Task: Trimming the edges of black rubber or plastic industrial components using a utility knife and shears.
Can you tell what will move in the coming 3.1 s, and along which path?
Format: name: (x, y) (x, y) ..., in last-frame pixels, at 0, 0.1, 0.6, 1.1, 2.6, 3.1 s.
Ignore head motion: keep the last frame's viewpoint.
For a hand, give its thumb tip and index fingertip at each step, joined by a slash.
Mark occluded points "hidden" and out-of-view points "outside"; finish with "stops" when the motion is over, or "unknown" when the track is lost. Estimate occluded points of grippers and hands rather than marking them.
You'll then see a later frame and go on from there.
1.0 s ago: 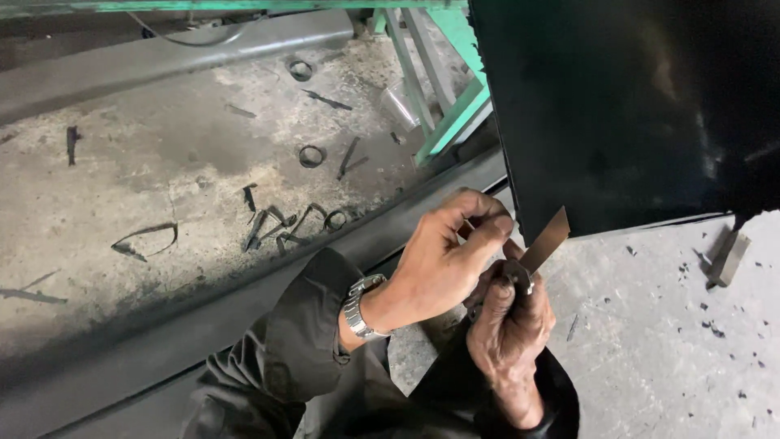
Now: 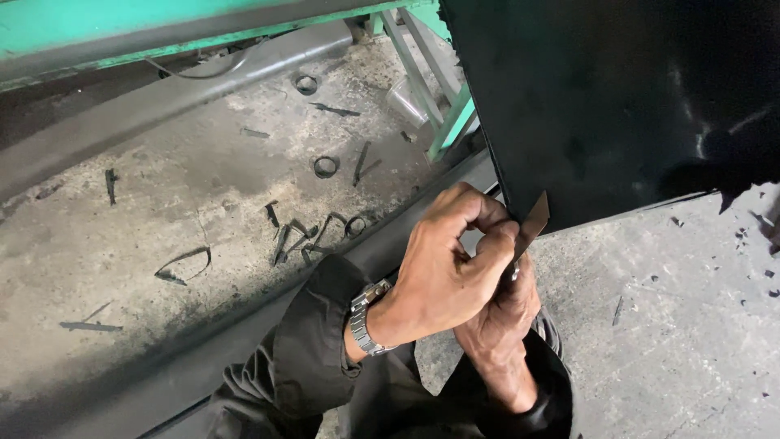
utility knife: (524, 239) (524, 240) (523, 238) (515, 220) (451, 56) (424, 207)
left hand: (503, 233)/(498, 229) (503, 233)/(497, 228) (506, 236)/(503, 232) (490, 244)/(493, 235) (458, 329)/(450, 331) (410, 229)/(406, 218)
right hand: (461, 262)/(506, 240) (463, 262)/(504, 238) (460, 268)/(502, 236) (454, 259)/(480, 250) (433, 93)/(450, 64) (414, 223)/(424, 222)

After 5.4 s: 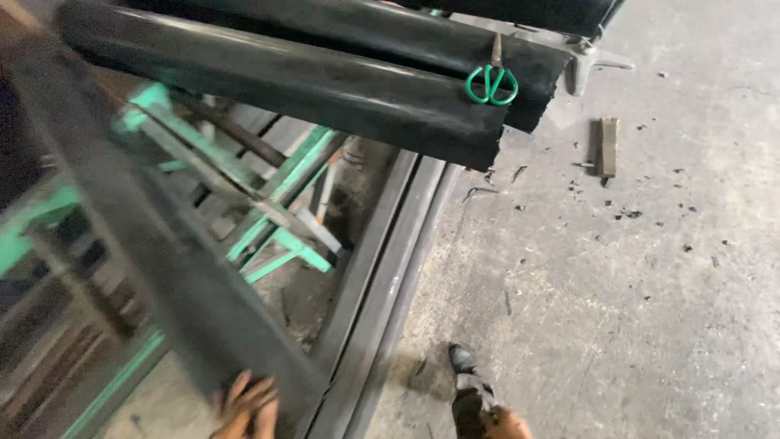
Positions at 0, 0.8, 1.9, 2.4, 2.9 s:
utility knife: hidden (453, 9) (449, 53) stops
green-handled shears: (492, 76) (492, 76) (551, 165) outside (436, 423)
long black plastic panel: hidden (173, 179) (109, 264) (83, 253) (86, 237)
right hand: (479, 410)/(489, 411) (437, 40)/(469, 4) (535, 177)/(544, 165) outside outside/(440, 435)

